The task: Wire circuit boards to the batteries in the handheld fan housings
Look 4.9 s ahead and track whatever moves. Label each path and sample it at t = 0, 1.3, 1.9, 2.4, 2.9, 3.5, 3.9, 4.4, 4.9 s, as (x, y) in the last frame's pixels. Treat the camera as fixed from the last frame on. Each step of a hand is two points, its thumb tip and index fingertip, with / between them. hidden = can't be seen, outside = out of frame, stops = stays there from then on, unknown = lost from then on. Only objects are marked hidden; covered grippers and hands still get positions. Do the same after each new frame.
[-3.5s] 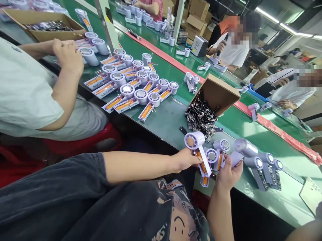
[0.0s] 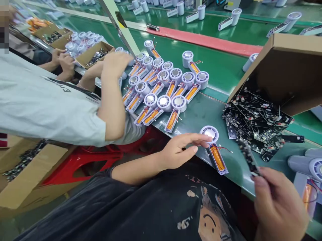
lavender fan housing with orange battery: (213, 146) (208, 137) (208, 138) (209, 139) (210, 139) (212, 143) stops
narrow black circuit board: hidden (199, 140) (201, 147) (201, 150) (202, 148) (197, 152) (201, 148) (197, 151) (199, 148)
left hand: (197, 145)/(210, 139) (207, 148)/(204, 149) (201, 150)/(206, 148) (197, 149)/(204, 144) (199, 149)/(206, 145) (199, 154)/(209, 149) (203, 151)/(209, 144) (207, 156)/(204, 153) (206, 152)/(206, 145)

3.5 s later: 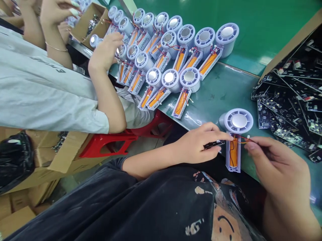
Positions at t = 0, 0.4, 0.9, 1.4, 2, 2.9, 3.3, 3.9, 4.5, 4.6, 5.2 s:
narrow black circuit board: (214, 144) (220, 140) (214, 143) (217, 141) (220, 144) (222, 145) (216, 142) (213, 141) (211, 143) (211, 143) (216, 143)
left hand: (217, 147)/(231, 141) (222, 144)/(231, 135) (229, 153)/(224, 148) (228, 147)/(228, 137) (228, 149)/(228, 140) (223, 150)/(231, 144) (214, 146)/(229, 141) (219, 147)/(224, 145) (225, 148)/(221, 150) (225, 149)/(221, 150) (225, 146)/(228, 140)
right hand: (247, 144)/(244, 141) (240, 146)/(236, 142) (232, 146)/(230, 146) (235, 147)/(235, 147) (234, 146)/(236, 155) (233, 143)/(240, 137) (246, 148)/(245, 147) (227, 150)/(226, 150) (227, 148)/(225, 148) (227, 147)/(226, 148) (231, 144)/(232, 153)

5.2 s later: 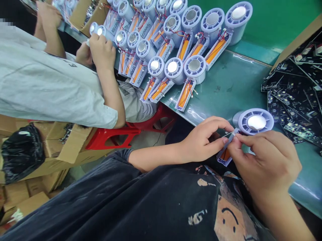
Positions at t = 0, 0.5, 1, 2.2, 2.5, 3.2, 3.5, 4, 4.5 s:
lavender fan housing with orange battery: (248, 130) (249, 131) (249, 130) (250, 128) (248, 131) (249, 133) (250, 130) (236, 136) (234, 139)
narrow black circuit board: (221, 137) (223, 140) (222, 143) (244, 166) (248, 170) (251, 165) (251, 167) (232, 160) (231, 161)
left hand: (230, 140)/(234, 134) (228, 142)/(236, 136) (222, 142)/(237, 139) (230, 201)/(258, 153) (234, 153)/(257, 147) (230, 151)/(243, 144) (237, 142)/(235, 142) (224, 144)/(227, 148) (223, 150)/(219, 148)
right hand: (237, 139)/(238, 147) (240, 138)/(239, 149) (236, 141)/(236, 150) (232, 161)/(233, 158) (240, 165)/(232, 169) (247, 165)/(232, 155) (251, 161)/(241, 162) (232, 162)/(228, 171) (232, 166)/(228, 173)

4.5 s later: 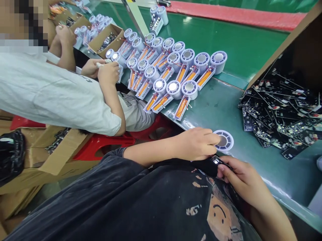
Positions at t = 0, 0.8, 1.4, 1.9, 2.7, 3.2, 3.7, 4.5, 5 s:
lavender fan housing with orange battery: (220, 143) (217, 140) (227, 144) (227, 144) (227, 144) (227, 141) (226, 141) (232, 137) (222, 142)
narrow black circuit board: (218, 162) (224, 156) (238, 156) (237, 156) (241, 161) (240, 161) (240, 158) (236, 155) (240, 165)
left hand: (211, 152)/(208, 152) (205, 149)/(211, 145) (218, 151)/(225, 145) (218, 151)/(224, 145) (221, 146)/(234, 143) (226, 148)/(233, 136) (228, 149)/(232, 136) (224, 157)/(227, 133) (235, 164)/(241, 145)
right hand: (218, 165)/(216, 173) (222, 157)/(220, 162) (237, 155)/(232, 155) (235, 156)/(230, 158) (233, 158)/(240, 146) (235, 159)/(233, 149) (230, 152)/(230, 147) (224, 149)/(228, 144) (233, 170)/(234, 154)

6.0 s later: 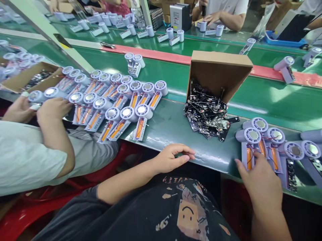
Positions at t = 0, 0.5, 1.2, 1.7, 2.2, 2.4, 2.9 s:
lavender fan housing with orange battery: (250, 144) (235, 160) (185, 142) (187, 142) (190, 142) (191, 142) (187, 143)
narrow black circuit board: hidden hidden hidden hidden (174, 150) (172, 151) (181, 151)
left hand: (189, 157)/(195, 155) (190, 164)/(200, 157) (179, 149)/(186, 139) unknown
right hand: (241, 158)/(252, 152) (236, 185)/(236, 176) (212, 134)/(210, 131) unknown

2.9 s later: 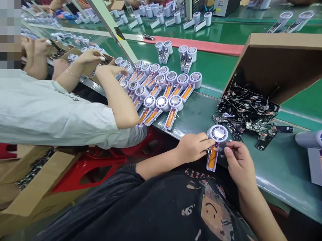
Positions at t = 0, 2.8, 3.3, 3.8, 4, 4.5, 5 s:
lavender fan housing with orange battery: (215, 143) (216, 151) (219, 142) (230, 149) (223, 142) (221, 141) (220, 137)
narrow black circuit board: (208, 150) hidden hidden (210, 150) (198, 138) (197, 140) (205, 147)
right hand: (223, 149)/(223, 144) (196, 159)/(199, 151) (209, 152)/(203, 152) (216, 152)/(213, 153) (217, 145)/(213, 147) (214, 145)/(212, 148) (211, 146)/(211, 151)

